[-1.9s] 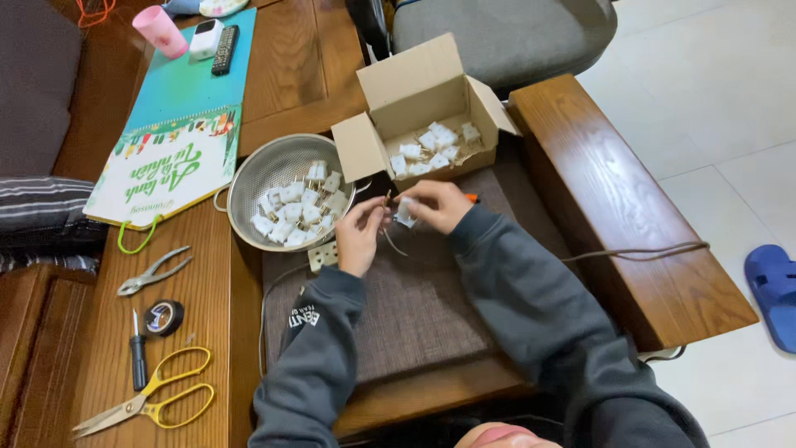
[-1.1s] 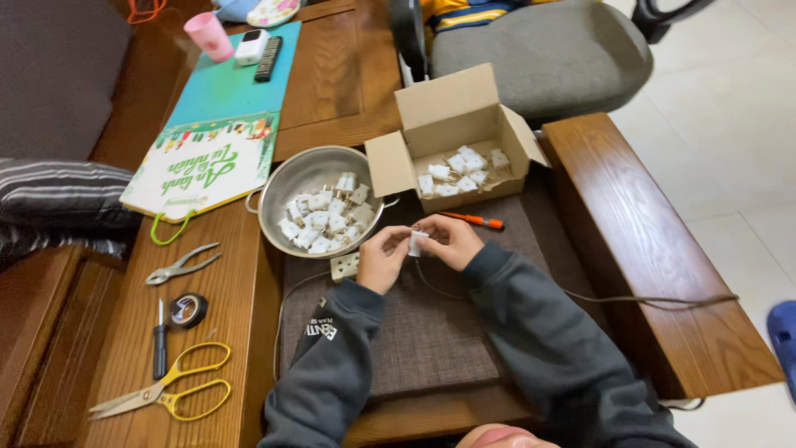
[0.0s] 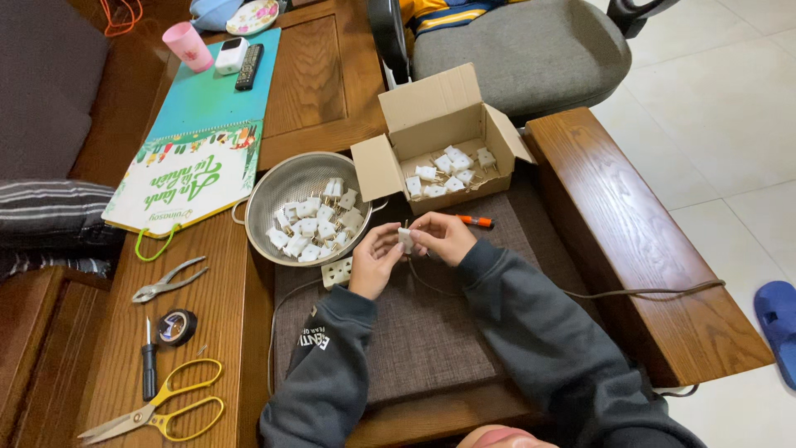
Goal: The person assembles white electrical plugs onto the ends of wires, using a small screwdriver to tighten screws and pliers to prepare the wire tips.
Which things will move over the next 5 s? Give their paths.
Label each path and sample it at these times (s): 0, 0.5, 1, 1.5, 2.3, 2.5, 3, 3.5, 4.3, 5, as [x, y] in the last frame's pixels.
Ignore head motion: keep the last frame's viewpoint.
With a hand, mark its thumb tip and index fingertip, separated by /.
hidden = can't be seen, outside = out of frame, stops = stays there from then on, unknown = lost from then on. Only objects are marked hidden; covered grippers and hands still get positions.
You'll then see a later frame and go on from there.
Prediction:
white plug body with brass prongs: [405, 240] [396, 239] [360, 226] [366, 225] [385, 234] [387, 236] [369, 221] [357, 221] [399, 234] [404, 299]
brown electrical cord: [595, 295] [583, 296] [571, 292] [558, 292] [558, 293] [557, 293] [551, 290] [538, 280] [559, 288] [558, 291]
left hand: [403, 244]/[400, 223] [403, 244]/[395, 223] [373, 228]/[368, 216] [369, 228]/[373, 216] [388, 236]/[382, 215] [384, 233]/[392, 227] [376, 229]/[370, 215] [354, 222]/[353, 212] [395, 241]/[396, 236] [395, 290]/[395, 284]
right hand: [409, 233]/[408, 228] [409, 236]/[403, 228] [405, 267]/[404, 260] [402, 259]/[397, 256] [400, 260]/[401, 255] [397, 261]/[398, 256] [381, 252]/[382, 245] [362, 249]/[366, 244] [406, 230]/[405, 229] [417, 315]/[410, 295]

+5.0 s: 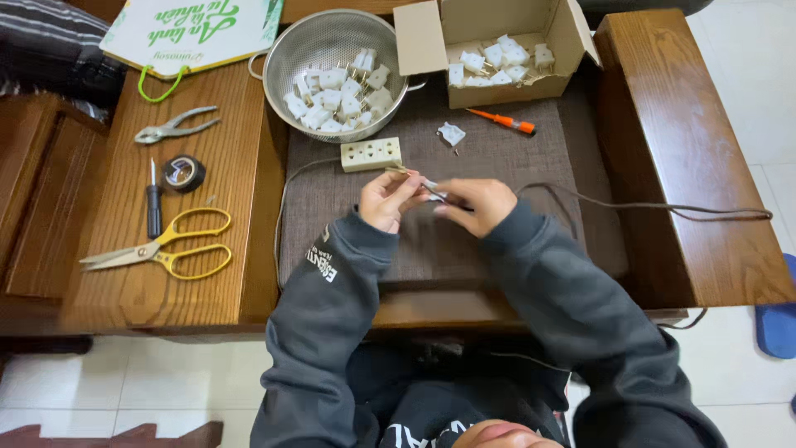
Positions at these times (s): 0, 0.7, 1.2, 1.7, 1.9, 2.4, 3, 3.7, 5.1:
brown electrical cord: [595, 202] [598, 160] [585, 161] stops
left hand: [418, 178]/[418, 173] [442, 169]/[440, 158] [429, 185]/[432, 168] [426, 179]/[430, 174] [423, 179]/[427, 172] [422, 192]/[427, 183] [421, 191]/[422, 193] [419, 191]/[421, 195] [410, 197]/[413, 200]
right hand: [438, 205]/[434, 185] [460, 181]/[457, 166] [443, 186]/[443, 180] [441, 186]/[439, 182] [440, 187]/[438, 183] [442, 193]/[440, 188] [439, 195]/[439, 192] [442, 192]/[440, 191] [431, 185]/[433, 182]

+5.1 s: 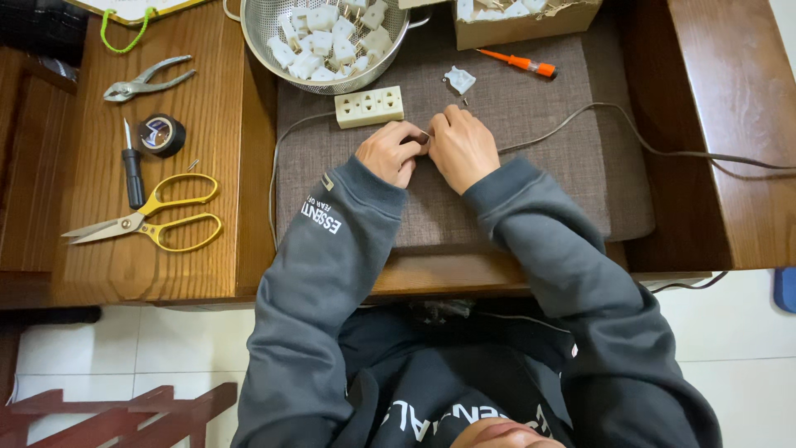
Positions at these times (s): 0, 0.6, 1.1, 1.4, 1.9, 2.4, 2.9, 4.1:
left hand: [414, 153]/[418, 156] [431, 143]/[427, 145] [426, 134]/[433, 132] [426, 131]/[427, 132] [423, 131]/[426, 131] [416, 139]/[421, 142] [423, 149]/[427, 148] [422, 155]/[423, 156]
right hand: [437, 139]/[440, 135] [436, 140]/[441, 136] [437, 141]/[439, 135] [438, 143]/[439, 135] [440, 146]/[440, 134] [436, 149]/[439, 146] [436, 146]/[437, 143] [452, 144]/[452, 148]

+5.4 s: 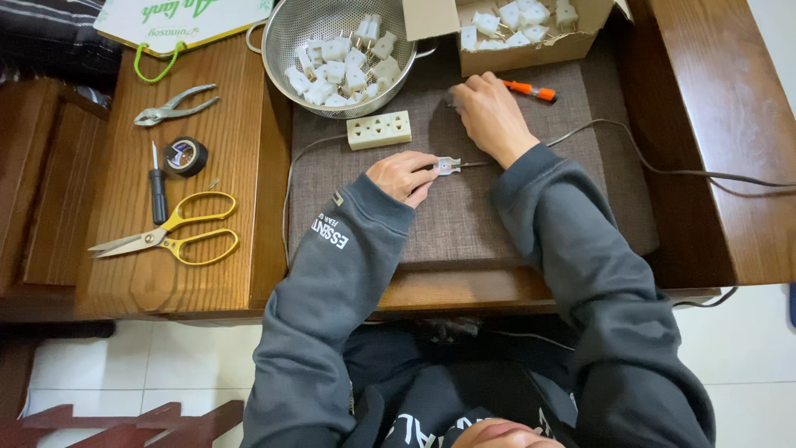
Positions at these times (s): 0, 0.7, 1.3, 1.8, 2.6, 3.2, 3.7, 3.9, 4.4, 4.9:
white plug body with brass prongs: [446, 165] [445, 166] [447, 167] [447, 167] [441, 166] [439, 166] [440, 154] [440, 123] [368, 89] [404, 102]
white plug cover half: [454, 100] [467, 171] [476, 180] [490, 184] [449, 164] [444, 164] [441, 151] [440, 120] [370, 88] [404, 100]
brown electrical cord: [608, 121] [611, 122] [608, 121] [606, 121] [605, 122] [607, 120] [605, 126] [595, 142] [616, 149] [603, 160]
left hand: [430, 179]/[436, 174] [432, 181]/[435, 175] [432, 179]/[434, 175] [431, 178]/[433, 175] [433, 171]/[433, 171] [437, 171]/[440, 154] [439, 156]/[439, 142] [450, 130]/[441, 108] [362, 85]/[374, 73] [408, 101]/[397, 77]
right hand: [462, 102]/[456, 97] [453, 178]/[454, 168] [474, 184]/[471, 178] [492, 189]/[491, 177] [445, 170]/[442, 161] [443, 171]/[444, 165] [452, 159]/[454, 150] [444, 138]/[448, 131] [452, 102]/[450, 93] [452, 112]/[457, 104]

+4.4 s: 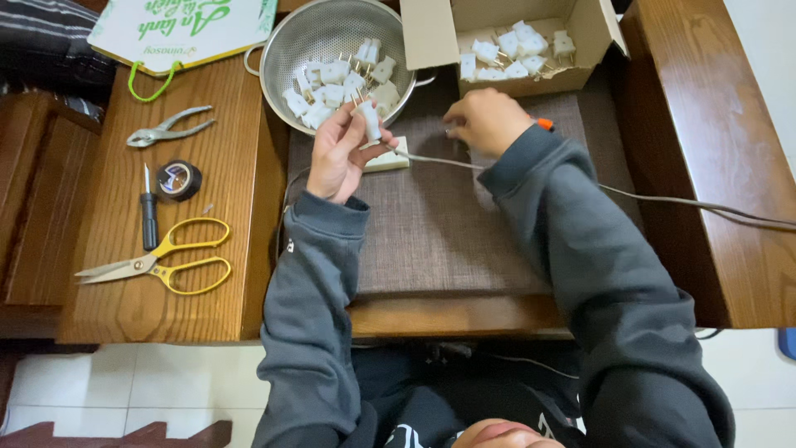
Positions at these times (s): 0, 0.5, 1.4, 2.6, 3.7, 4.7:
white plug body with brass prongs: [368, 121] [404, 133] [439, 113] [449, 115] [430, 110] [447, 124]
white plug cover half: [371, 121] [404, 133] [439, 113] [449, 115] [430, 110] [447, 124]
brown electrical cord: [616, 190] [602, 199] [615, 203] [616, 204] [626, 216] [628, 226]
small metal screw: [469, 155] [469, 155] [469, 155] [469, 155] hidden [451, 127]
tiny metal nut: [448, 134] [447, 135] [443, 117] hidden hidden hidden
left hand: [363, 117]/[374, 105] [407, 132]/[397, 108] [441, 127]/[430, 97] [452, 129]/[446, 110] [425, 115]/[429, 111] [440, 129]/[444, 128]
right hand: [452, 130]/[449, 121] [451, 137]/[456, 130] [443, 116]/[450, 116] [452, 109]/[461, 105] [472, 150]/[475, 144] [455, 119]/[454, 124]

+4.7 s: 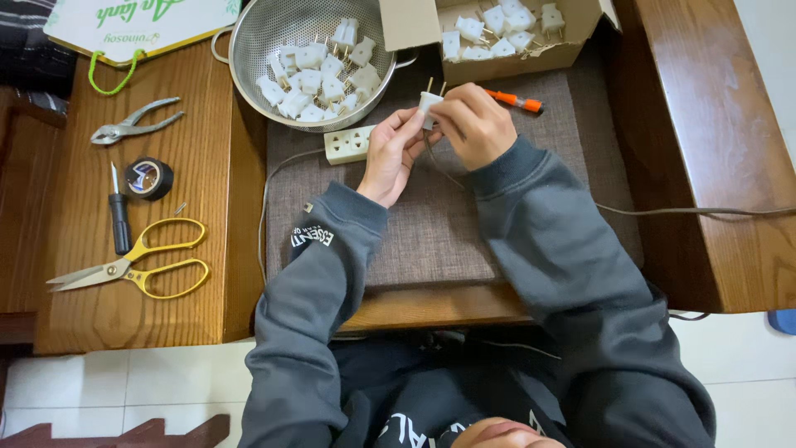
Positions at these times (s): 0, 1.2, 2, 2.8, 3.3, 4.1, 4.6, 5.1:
white plug body with brass prongs: [429, 109] [401, 95] [405, 94] stops
white plug cover half: [429, 109] [401, 95] [405, 94] [410, 92] stops
brown electrical cord: [618, 212] [635, 212] [630, 209] [635, 210] stops
orange screwdriver: [507, 98] [482, 80] [465, 100] [472, 94] [470, 92] [473, 92] stops
small metal screw: [433, 112] [404, 96] [409, 94] hidden hidden hidden hidden hidden
left hand: [421, 115]/[426, 113] [397, 105]/[402, 94] [402, 106]/[404, 95] [409, 107]/[406, 101] [407, 108]/[403, 104] [408, 109]/[405, 103] stops
right hand: [436, 104]/[435, 109] [491, 82]/[493, 78] [469, 101]/[472, 96] [479, 97]/[490, 81] [482, 87]/[490, 86] [484, 92]/[496, 84] [482, 94]/[490, 91] [473, 101]/[486, 93]

